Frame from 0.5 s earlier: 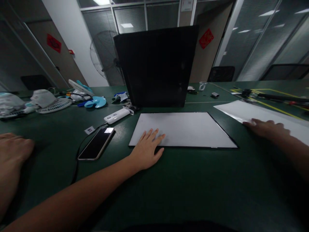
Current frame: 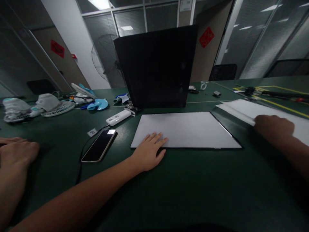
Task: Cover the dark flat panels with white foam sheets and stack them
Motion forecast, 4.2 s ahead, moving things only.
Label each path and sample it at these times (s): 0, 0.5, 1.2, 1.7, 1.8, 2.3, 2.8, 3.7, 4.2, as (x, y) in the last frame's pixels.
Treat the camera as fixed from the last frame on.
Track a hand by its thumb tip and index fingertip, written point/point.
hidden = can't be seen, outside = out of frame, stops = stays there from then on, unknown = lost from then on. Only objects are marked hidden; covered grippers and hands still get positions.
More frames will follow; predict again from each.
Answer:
white foam sheet: (266, 115) (250, 95) (195, 130) (180, 129) stops
white foam sheet: hidden (261, 118) (261, 118) (261, 118) (261, 118) (261, 118) (261, 118) (263, 116) (254, 101)
left hand: (165, 151)/(168, 139) (165, 152)/(172, 136) (159, 146)/(166, 140) (152, 145)/(158, 140) (152, 146)/(158, 141) (156, 148)/(157, 143) (163, 150)/(161, 137) (167, 154)/(168, 139) (167, 153)/(168, 139)
right hand: (254, 122)/(258, 125) (241, 116)/(237, 112) (200, 148)/(192, 144) (203, 147)/(195, 144) (203, 148)/(195, 146) (202, 149)/(193, 146) (231, 120)/(231, 111) (252, 118)/(257, 119) (245, 112)/(249, 107)

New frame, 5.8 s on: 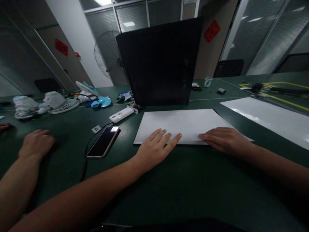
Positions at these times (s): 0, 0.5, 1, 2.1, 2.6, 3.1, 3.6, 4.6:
white foam sheet: (188, 126) (183, 126) (184, 126) (184, 121) (184, 124) (184, 124) (184, 126) (184, 127)
left hand: (167, 145)/(179, 136) (158, 141)/(165, 135) (157, 142)/(163, 137) (170, 152)/(169, 139) (170, 151)/(169, 141) (170, 151)/(169, 141) (174, 155)/(173, 148) (168, 148)/(170, 140)
right hand: (209, 142)/(199, 137) (210, 142)/(202, 139) (210, 143)/(202, 140) (211, 137)/(205, 134) (210, 141)/(202, 139) (208, 141)/(201, 138) (209, 143)/(201, 140) (215, 136)/(208, 131)

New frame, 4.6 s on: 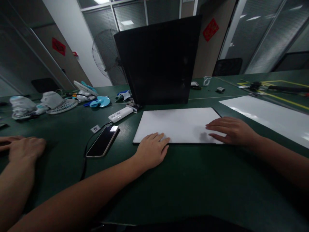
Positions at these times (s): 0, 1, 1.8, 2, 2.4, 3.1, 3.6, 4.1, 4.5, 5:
glossy white sheet: (270, 116) (265, 114) (264, 113) (263, 111) (266, 112) (260, 111) (259, 102) (192, 124) (190, 124) (187, 125)
left hand: (168, 147)/(169, 139) (167, 147)/(169, 139) (167, 147)/(169, 139) (167, 147)/(169, 139) (167, 147)/(169, 139) (167, 148)/(169, 139) (167, 148)/(169, 139) (167, 147)/(169, 140) (168, 148)/(170, 140) (171, 154)/(173, 146)
right hand: (214, 134)/(207, 129) (241, 115)/(246, 115) (248, 113)/(253, 109) (254, 106)/(255, 100) (230, 118)/(242, 112) (242, 117)/(251, 114) (259, 105)/(265, 104) (210, 136)/(201, 126) (208, 142)/(198, 130) (207, 145)/(195, 132)

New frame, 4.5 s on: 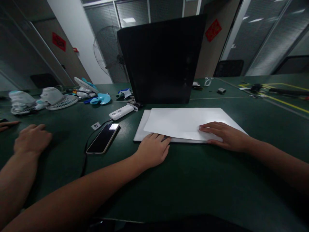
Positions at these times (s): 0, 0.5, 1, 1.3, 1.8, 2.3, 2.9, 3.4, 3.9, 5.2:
glossy white sheet: (192, 124) (189, 125) (185, 125) (184, 126) (184, 125) (185, 125) (185, 125) (185, 125) (184, 124) (186, 122)
left hand: (169, 147)/(171, 139) (172, 152)/(174, 145) (172, 153)/(175, 146) (173, 152)/(174, 145) (172, 151)/(172, 145) (172, 151)/(172, 144) (171, 150)/(172, 142) (169, 146)/(166, 132) (168, 144)/(161, 128) (162, 142)/(166, 127)
right hand: (209, 142)/(199, 130) (208, 145)/(196, 132) (208, 144)/(195, 133) (207, 144)/(194, 133) (207, 142)/(195, 132) (208, 140)/(197, 133) (208, 141)/(197, 134) (211, 130)/(204, 122) (220, 121)/(223, 119) unknown

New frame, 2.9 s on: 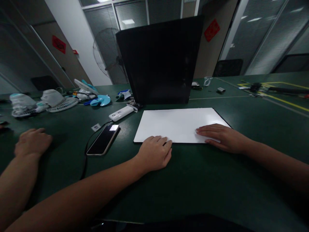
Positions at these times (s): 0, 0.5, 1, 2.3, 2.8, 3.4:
left hand: (171, 150)/(172, 142) (168, 146)/(166, 132) (168, 145)/(161, 128) (162, 142)/(165, 128) (163, 142)/(170, 138) (164, 138)/(170, 134)
right hand: (208, 140)/(196, 134) (210, 129)/(204, 122) (219, 121)/(223, 119) unknown

